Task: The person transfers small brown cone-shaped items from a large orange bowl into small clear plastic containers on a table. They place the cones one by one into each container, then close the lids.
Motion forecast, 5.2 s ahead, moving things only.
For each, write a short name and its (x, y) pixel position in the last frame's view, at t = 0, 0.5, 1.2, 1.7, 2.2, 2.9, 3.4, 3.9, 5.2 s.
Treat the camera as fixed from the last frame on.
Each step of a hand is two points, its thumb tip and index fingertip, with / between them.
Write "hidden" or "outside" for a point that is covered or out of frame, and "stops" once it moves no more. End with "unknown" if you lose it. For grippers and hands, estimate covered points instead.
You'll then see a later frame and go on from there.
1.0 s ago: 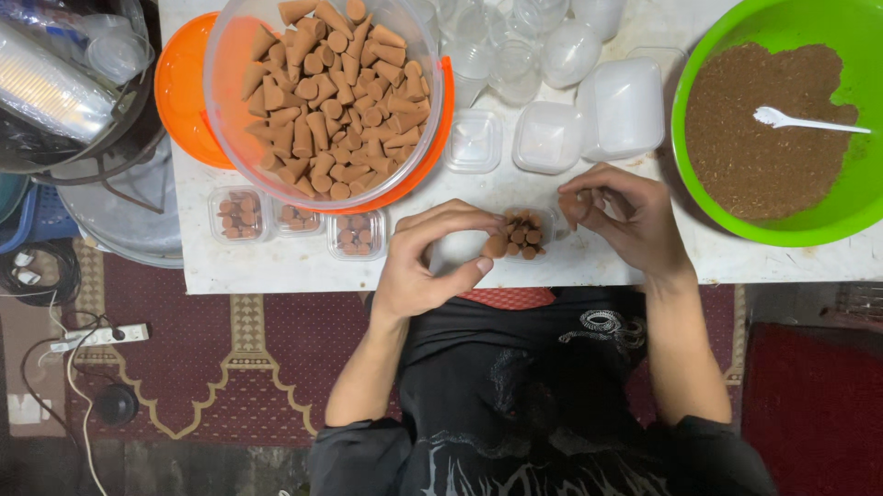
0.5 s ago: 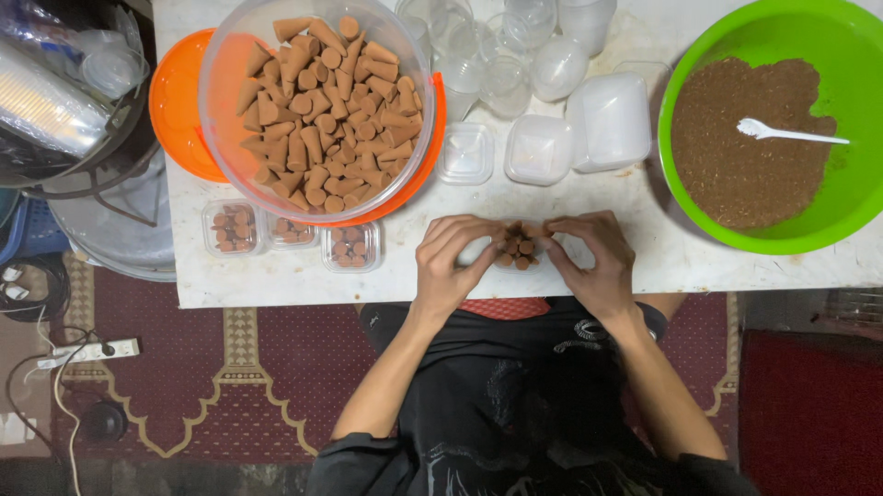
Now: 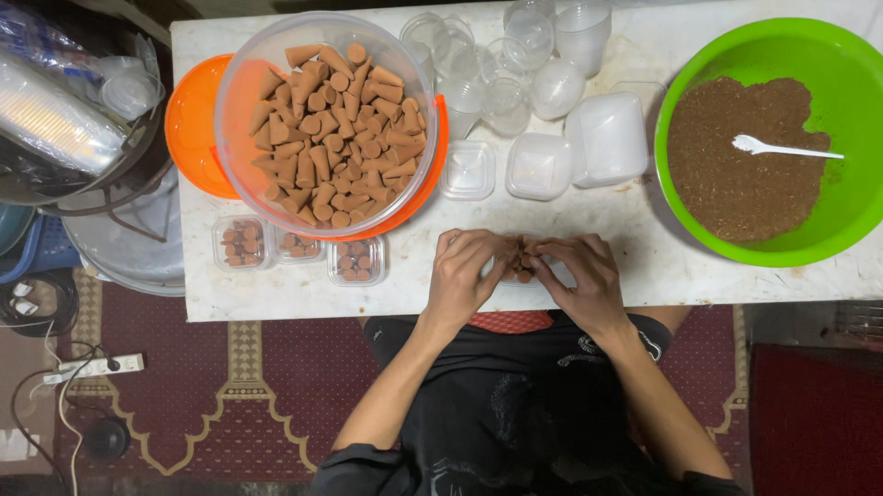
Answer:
clear square plastic lid: (468, 169) (468, 169) (468, 169) (468, 169) (468, 169) (468, 169) (468, 169) (463, 171) (524, 240)
left hand: (505, 256)/(508, 249) (513, 257)/(517, 250) (512, 256)/(512, 246) (507, 262)/(505, 242) (514, 266)/(508, 254) (482, 262)/(483, 232) (456, 245)/(451, 235) (439, 245)/(439, 235) (506, 262)/(502, 248)
right hand: (533, 256)/(536, 249) (535, 257)/(531, 250) (534, 260)/(529, 252) (540, 258)/(536, 245) (538, 261)/(529, 248) (555, 246)/(541, 236) (485, 201)/(490, 198) (482, 197)/(487, 190) (556, 205)/(552, 210)

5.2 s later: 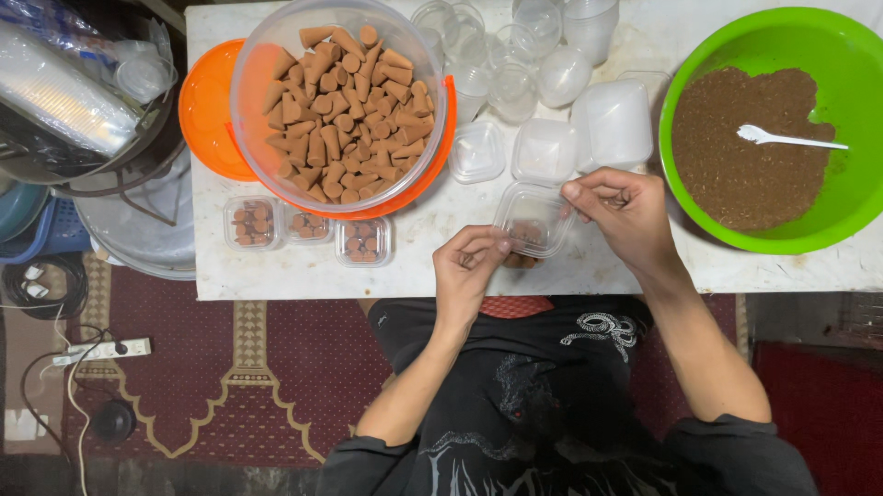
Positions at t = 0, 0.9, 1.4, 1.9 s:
clear square plastic lid: (533, 219) (533, 236) (527, 238) (525, 238)
left hand: (514, 241)/(510, 228) (515, 264)/(511, 257) (521, 265)/(505, 263) (517, 263)/(493, 265)
right hand: (565, 186)/(561, 191) (541, 284)/(568, 200) (536, 277)/(553, 205) (529, 275)/(543, 207)

